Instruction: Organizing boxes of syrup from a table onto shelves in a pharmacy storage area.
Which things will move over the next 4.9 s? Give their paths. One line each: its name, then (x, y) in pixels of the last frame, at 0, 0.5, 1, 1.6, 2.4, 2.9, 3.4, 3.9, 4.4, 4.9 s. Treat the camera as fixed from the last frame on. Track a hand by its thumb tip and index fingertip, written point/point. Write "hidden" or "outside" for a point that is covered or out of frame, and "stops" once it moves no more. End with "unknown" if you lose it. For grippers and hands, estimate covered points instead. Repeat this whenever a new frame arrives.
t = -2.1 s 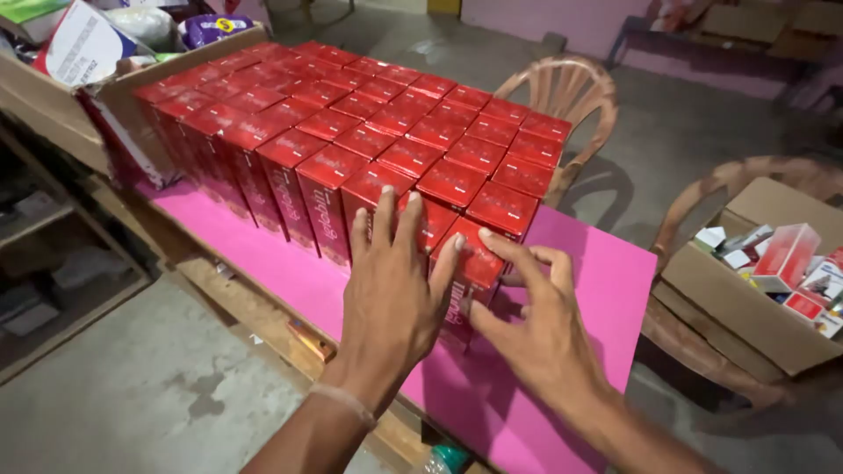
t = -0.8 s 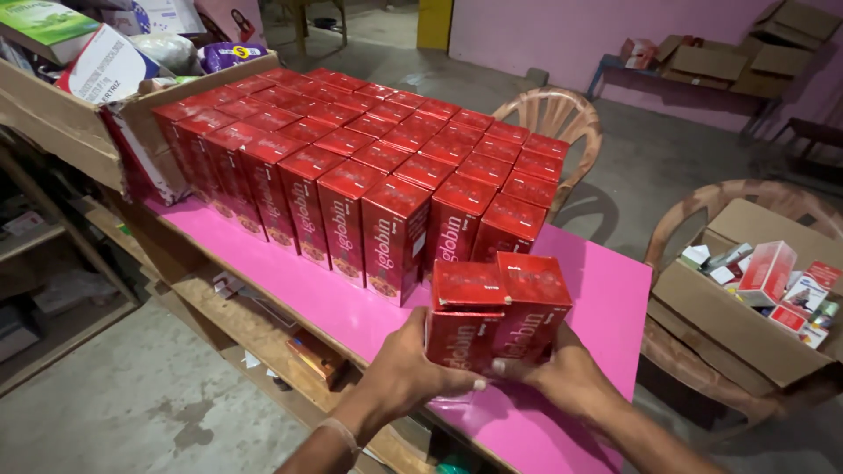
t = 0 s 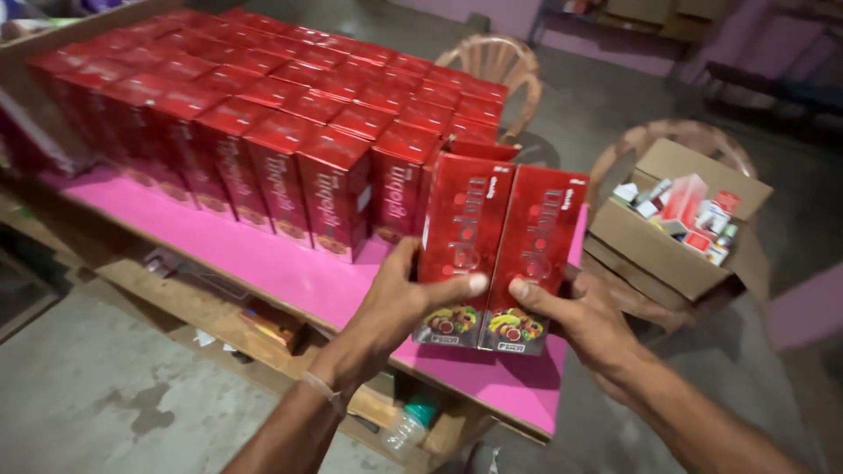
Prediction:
red syrup box with loose top flap: (462, 250) (627, 254) outside outside outside outside outside outside outside outside
red syrup box: (532, 261) (699, 284) outside outside outside outside outside outside outside outside
left hand: (479, 280)/(447, 248) (684, 245)/(608, 209) outside outside outside outside outside outside outside outside
right hand: (518, 286)/(509, 268) (695, 316)/(661, 290) outside outside outside outside outside outside outside outside

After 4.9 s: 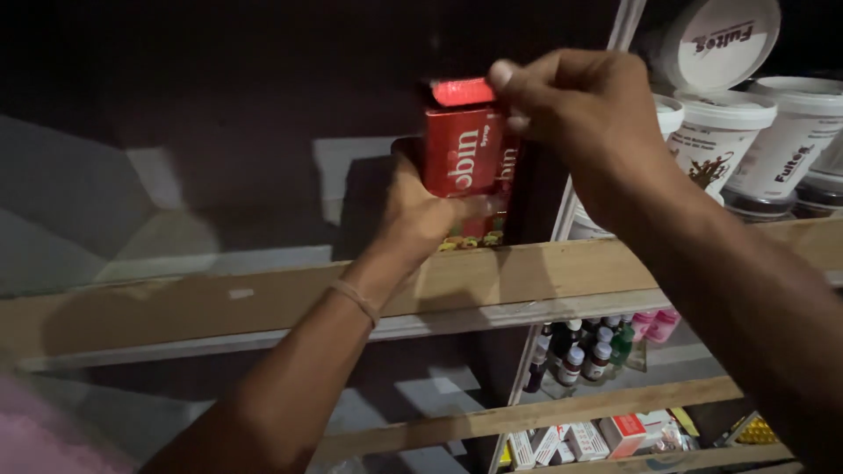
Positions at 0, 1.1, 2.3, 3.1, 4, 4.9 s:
red syrup box with loose top flap: (464, 158) (467, 177) (531, 187) hidden hidden hidden
left hand: (494, 204)/(441, 139) (470, 231)/(466, 200) (509, 233)/(478, 208) outside unknown
right hand: (503, 71)/(507, 102) (483, 153)/(487, 139) (540, 233)/(516, 223) (409, 381)/(390, 384) unknown

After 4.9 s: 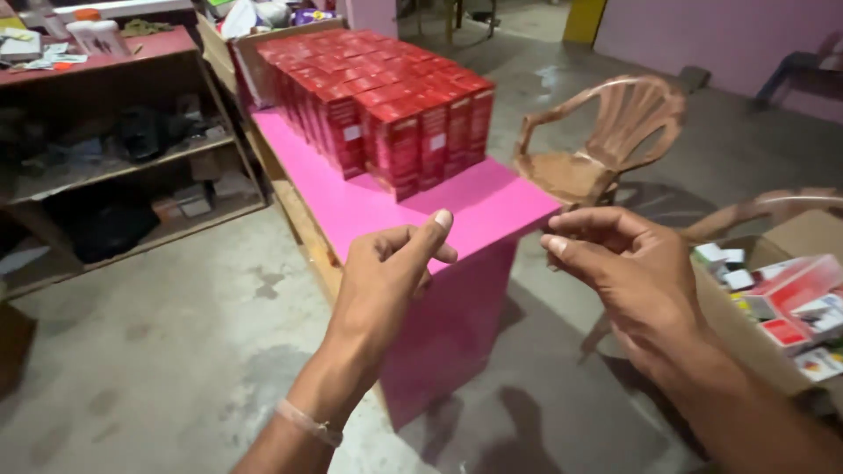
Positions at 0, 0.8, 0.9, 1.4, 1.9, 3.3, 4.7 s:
red syrup box: (373, 125) (373, 125) (373, 125) (373, 125) (316, 192) (357, 229) (828, 404)
red syrup box: (396, 149) (396, 149) (396, 149) (297, 184) (300, 189) (378, 246) outside
left hand: (442, 217)/(451, 263) (303, 196)/(307, 188) (286, 187)/(291, 168) (292, 183)/(312, 132) (292, 166)/(306, 148) (326, 223)/(357, 167) (773, 433)/outside
right hand: (555, 243)/(556, 225) (375, 195)/(410, 135) (345, 193)/(370, 144) (302, 202)/(330, 162) (294, 212)/(326, 170) (360, 268)/(392, 261) (801, 467)/outside

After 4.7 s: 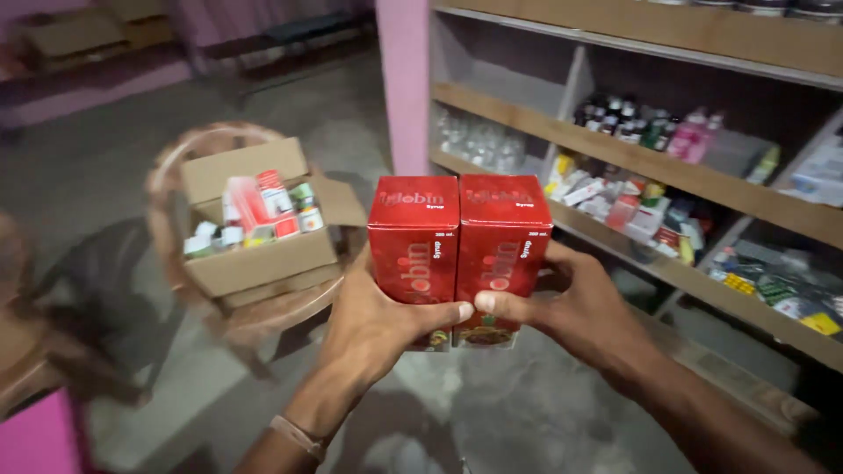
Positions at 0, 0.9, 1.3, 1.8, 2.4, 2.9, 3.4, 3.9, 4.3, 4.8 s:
red syrup box: (416, 257) (438, 71) (444, 29) outside outside outside outside (527, 9) (538, 5) (546, 8)
red syrup box: (501, 257) (475, 69) (477, 28) outside outside outside outside outside outside hidden
left hand: (468, 312)/(431, 244) (450, 92)/(445, 64) (456, 43)/(449, 26) outside outside (474, 10)/(483, 5) (488, 14)/outside (502, 35)/(501, 38) (520, 26)/(525, 29) (527, 39)/(529, 33)
right hand: (483, 305)/(488, 265) (466, 100)/(490, 68) (470, 56)/(496, 20) outside (503, 6)/outside (486, 9)/outside (486, 10)/outside outside outside (478, 8)/(494, 3)

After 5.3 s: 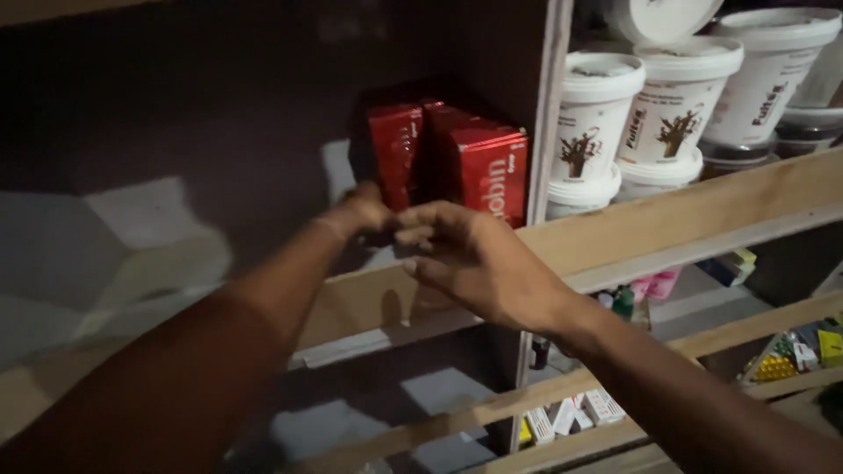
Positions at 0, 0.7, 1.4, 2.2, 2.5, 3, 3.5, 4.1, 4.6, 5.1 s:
red syrup box: (396, 155) (470, 164) stops
left hand: (403, 224)/(389, 204) (416, 420)/(386, 381) outside unknown
right hand: (413, 272)/(395, 231) (485, 327)/(483, 291) outside unknown

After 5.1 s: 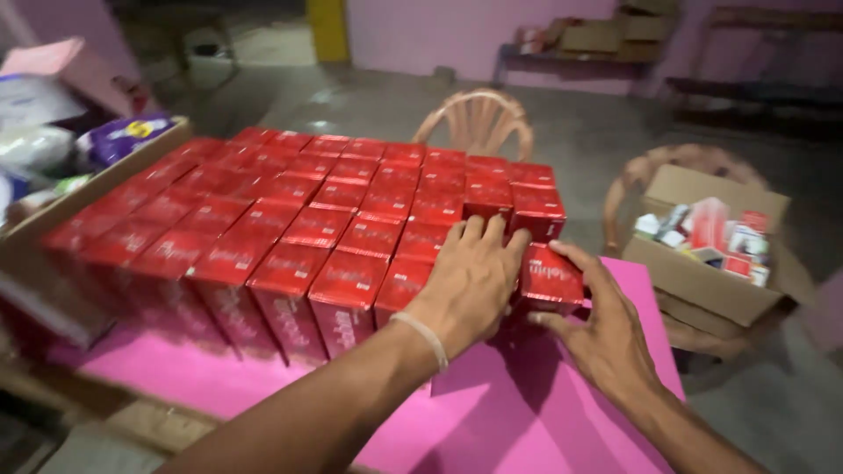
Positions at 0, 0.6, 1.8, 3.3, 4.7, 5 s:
red syrup box: (494, 283) (576, 351) outside outside outside outside
red syrup box: (547, 292) (640, 381) outside outside outside outside
left hand: (505, 288)/(518, 235) (576, 386)/(550, 267) outside outside outside outside
right hand: (531, 323)/(557, 246) (612, 418)/(629, 351) outside outside outside outside

